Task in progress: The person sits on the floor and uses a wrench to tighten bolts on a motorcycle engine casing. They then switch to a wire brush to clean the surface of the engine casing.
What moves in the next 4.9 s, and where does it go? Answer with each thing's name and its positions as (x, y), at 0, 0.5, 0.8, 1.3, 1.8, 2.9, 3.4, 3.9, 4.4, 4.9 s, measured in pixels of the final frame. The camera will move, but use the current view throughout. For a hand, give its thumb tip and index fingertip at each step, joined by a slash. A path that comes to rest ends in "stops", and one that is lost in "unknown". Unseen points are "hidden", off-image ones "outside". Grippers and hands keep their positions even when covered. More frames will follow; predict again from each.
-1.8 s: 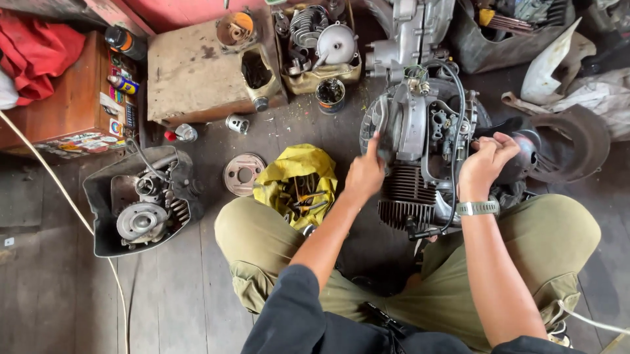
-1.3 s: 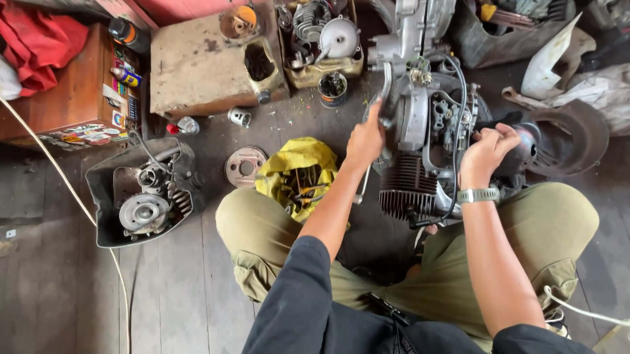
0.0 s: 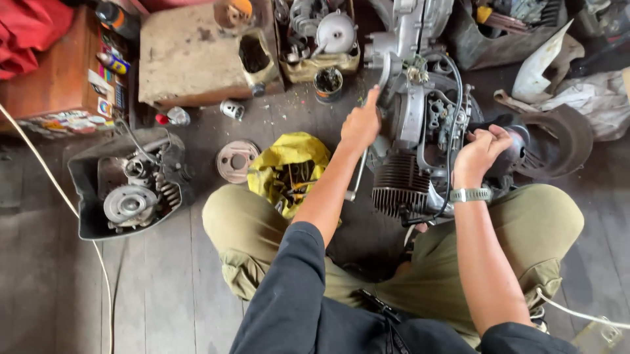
wire brush: (379, 88) (378, 113) (375, 127) (369, 138) (378, 129) (374, 137) (367, 138) (377, 115) (381, 107) (374, 131)
left hand: (372, 112)/(375, 89) (375, 141)/(377, 120) (375, 156)/(376, 132) (364, 166)/(365, 142) (374, 160)/(374, 133) (368, 165)/(371, 147) (362, 157)/(366, 136) (370, 140)/(374, 121) (373, 131)/(378, 114) (373, 158)/(374, 141)

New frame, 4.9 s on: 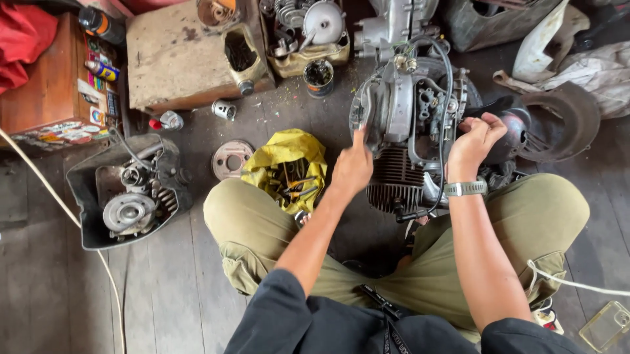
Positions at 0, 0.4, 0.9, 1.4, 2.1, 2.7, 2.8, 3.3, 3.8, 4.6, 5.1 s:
wire brush: (363, 123) (363, 115) (366, 119) (366, 118) (362, 122) (365, 104) (362, 91) (368, 97) (364, 114) stops
left hand: (364, 151)/(365, 133) (362, 143)/(363, 123) (363, 146)/(363, 125) (366, 145)/(363, 123) (361, 149)/(363, 128) (364, 130)/(363, 110) (359, 114)/(359, 96) (367, 125)/(365, 99) (363, 144)/(360, 117) stops

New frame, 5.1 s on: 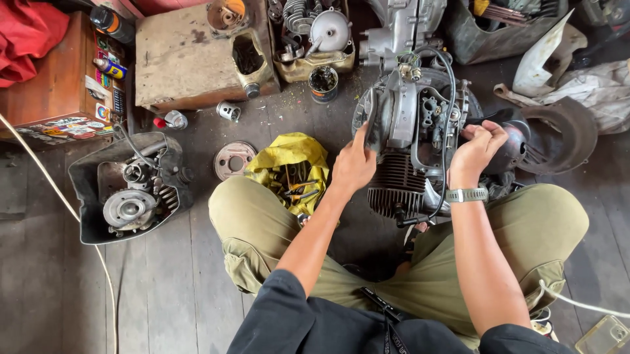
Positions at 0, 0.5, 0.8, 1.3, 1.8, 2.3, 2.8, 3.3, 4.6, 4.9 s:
wire brush: (369, 124) (370, 114) (365, 135) (361, 135) (355, 122) (366, 125) (363, 123) (368, 127) (364, 138) (368, 139)
left hand: (367, 151)/(366, 125) (370, 144)/(365, 118) (364, 161)/(366, 138) (359, 161)/(358, 142) (358, 145)/(352, 125) (361, 152)/(360, 132) (361, 150)/(359, 127) (366, 153)/(365, 136) (372, 159)/(362, 142) (376, 163)/(366, 145)

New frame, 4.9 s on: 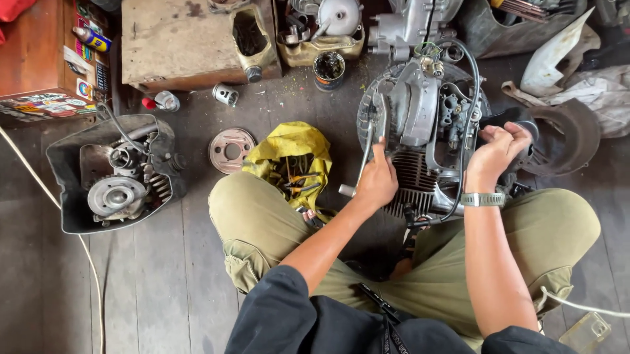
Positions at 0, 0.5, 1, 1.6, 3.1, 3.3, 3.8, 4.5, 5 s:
wire brush: (382, 137) (382, 138) (400, 143) (401, 147) (397, 167) (391, 172) (403, 142) (401, 159) (402, 158)
left hand: (389, 162)/(379, 142) (386, 164)/(380, 142) (396, 168)/(394, 145) (400, 176)/(399, 152) (388, 191)/(394, 173) (382, 194)/(388, 179) (401, 162)/(403, 149) (399, 180)/(400, 164) (397, 179)/(400, 163)

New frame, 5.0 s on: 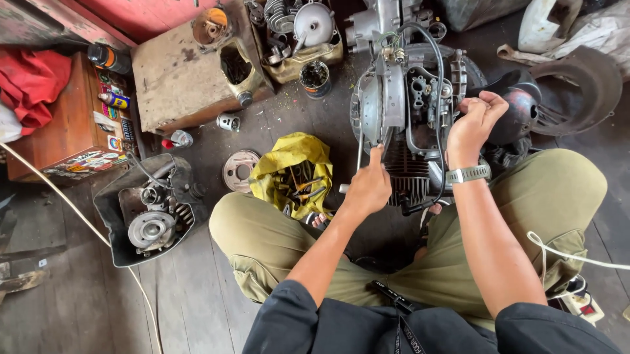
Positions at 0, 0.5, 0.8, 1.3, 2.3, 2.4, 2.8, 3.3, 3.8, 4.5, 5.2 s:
wire brush: (381, 147) (386, 160) (382, 162) (376, 158) (385, 146) (386, 155) (387, 152) (387, 159) (387, 146) (388, 161) (386, 146)
left hand: (379, 168)/(382, 152) (381, 188)/(381, 163) (376, 191)/(376, 166) (377, 179)/(376, 153) (385, 175)/(384, 145) (385, 184)/(384, 153) (385, 186)/(384, 154) (384, 191)/(383, 161) (387, 177)/(383, 145) (385, 196)/(383, 166) (385, 169)/(385, 149)

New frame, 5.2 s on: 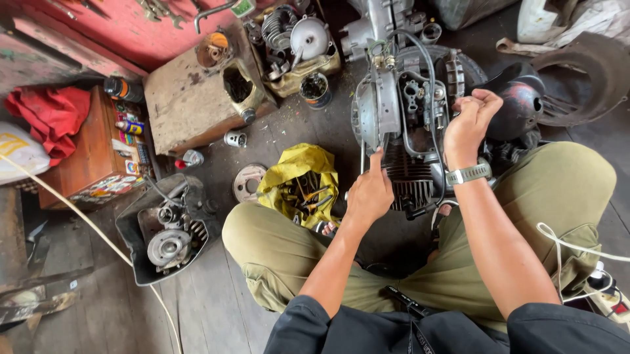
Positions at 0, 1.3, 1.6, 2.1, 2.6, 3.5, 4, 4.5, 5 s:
wire brush: (381, 150) (386, 164) (385, 148) (386, 161) (387, 168) (389, 164) (386, 158) (386, 155) (383, 149)
left hand: (381, 174)/(381, 153) (386, 190)/(385, 170) (386, 172)/(384, 151) (387, 188)/(385, 166) (387, 195)/(386, 176) (390, 188)/(387, 169) (386, 178)/(385, 158) (390, 173)/(386, 156) (382, 157)/(381, 142)

